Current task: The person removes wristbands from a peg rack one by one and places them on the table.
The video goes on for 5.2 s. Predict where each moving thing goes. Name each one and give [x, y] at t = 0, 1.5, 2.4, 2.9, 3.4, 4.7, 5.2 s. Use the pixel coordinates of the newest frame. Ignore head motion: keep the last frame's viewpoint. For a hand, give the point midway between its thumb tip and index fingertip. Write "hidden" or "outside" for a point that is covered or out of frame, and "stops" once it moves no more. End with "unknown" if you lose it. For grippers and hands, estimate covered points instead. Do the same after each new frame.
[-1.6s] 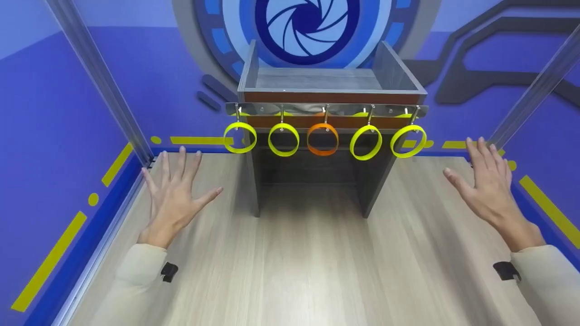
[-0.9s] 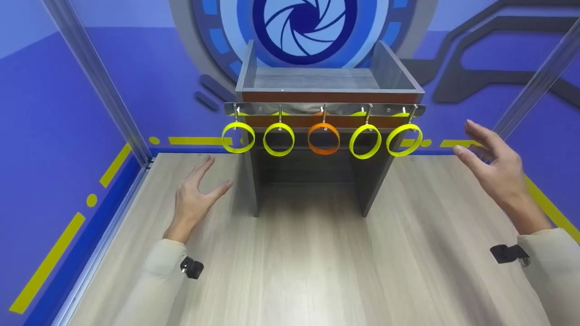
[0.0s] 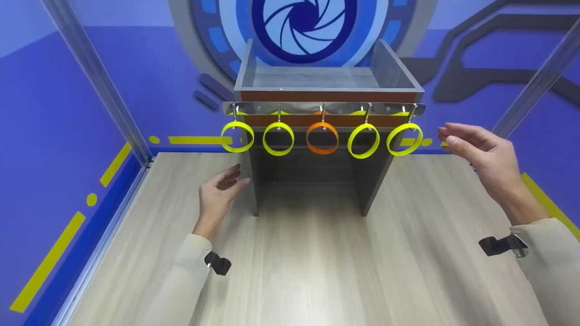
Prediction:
yellow wristband: [404, 140] [404, 140] [404, 140] [409, 137] [427, 135] [406, 181] [398, 193]
right hand: [449, 140] [428, 143] [419, 145] [427, 139] [447, 139] [419, 183] [411, 194]

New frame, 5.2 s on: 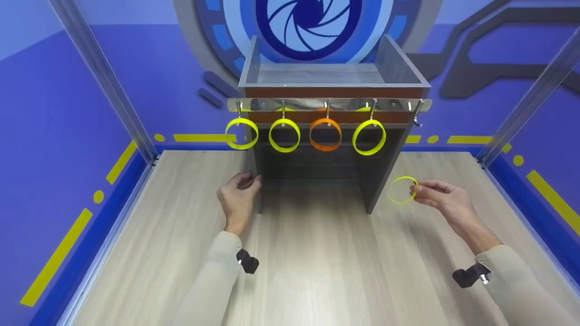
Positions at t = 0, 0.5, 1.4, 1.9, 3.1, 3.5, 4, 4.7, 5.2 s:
yellow wristband: [403, 190] [394, 204] [389, 218] stops
right hand: [417, 191] [409, 202] [403, 214] [401, 217] [410, 187] [407, 180] [401, 170] [396, 160] [394, 152]

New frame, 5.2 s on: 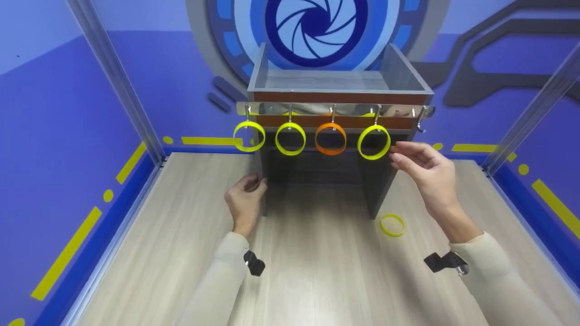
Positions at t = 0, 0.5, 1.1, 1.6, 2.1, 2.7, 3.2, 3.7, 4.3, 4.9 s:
yellow wristband: [373, 142] [373, 142] [373, 141] [381, 137] [404, 133] [418, 149] [418, 165] [426, 176] [433, 192] [428, 212]
right hand: [397, 157] [390, 152] [387, 151] [399, 145] [422, 143] [437, 157] [434, 171] [443, 184] [448, 199] [441, 217]

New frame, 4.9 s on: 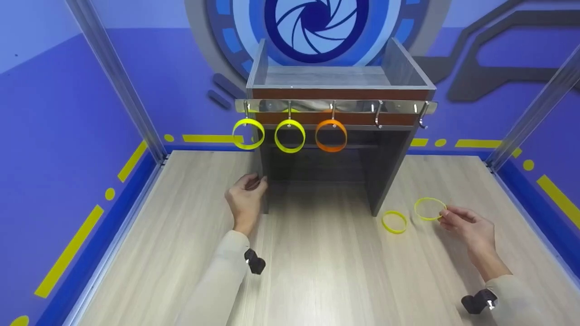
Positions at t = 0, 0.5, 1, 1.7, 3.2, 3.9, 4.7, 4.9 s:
yellow wristband: [430, 209] [420, 221] stops
right hand: [444, 214] [433, 224] [436, 218] [425, 193] [375, 161] [359, 151] [351, 150] [348, 150]

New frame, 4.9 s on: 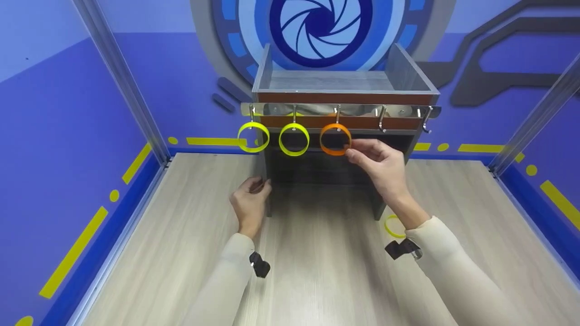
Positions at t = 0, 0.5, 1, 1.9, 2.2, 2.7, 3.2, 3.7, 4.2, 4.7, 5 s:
orange wristband: [335, 139] [334, 138] [341, 133] [367, 147] [374, 152] [391, 165] [412, 175] [431, 189] [442, 199] [451, 209] [453, 216]
right hand: [351, 153] [351, 147] [359, 143] [384, 157] [391, 163] [407, 173] [426, 184] [445, 197] [456, 209] [464, 216] [465, 222]

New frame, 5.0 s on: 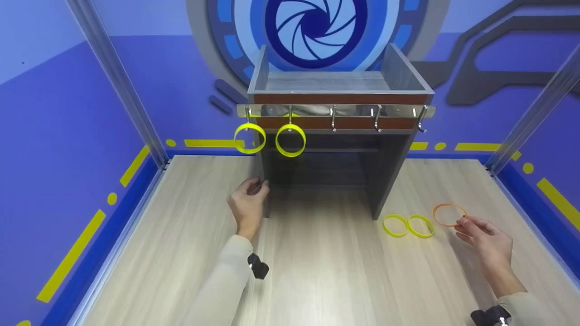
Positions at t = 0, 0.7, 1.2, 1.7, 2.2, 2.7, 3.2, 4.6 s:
orange wristband: [449, 215] [446, 225] stops
right hand: [462, 220] [461, 229] [460, 234] [456, 221] [443, 208] [431, 200] [414, 190] [369, 167]

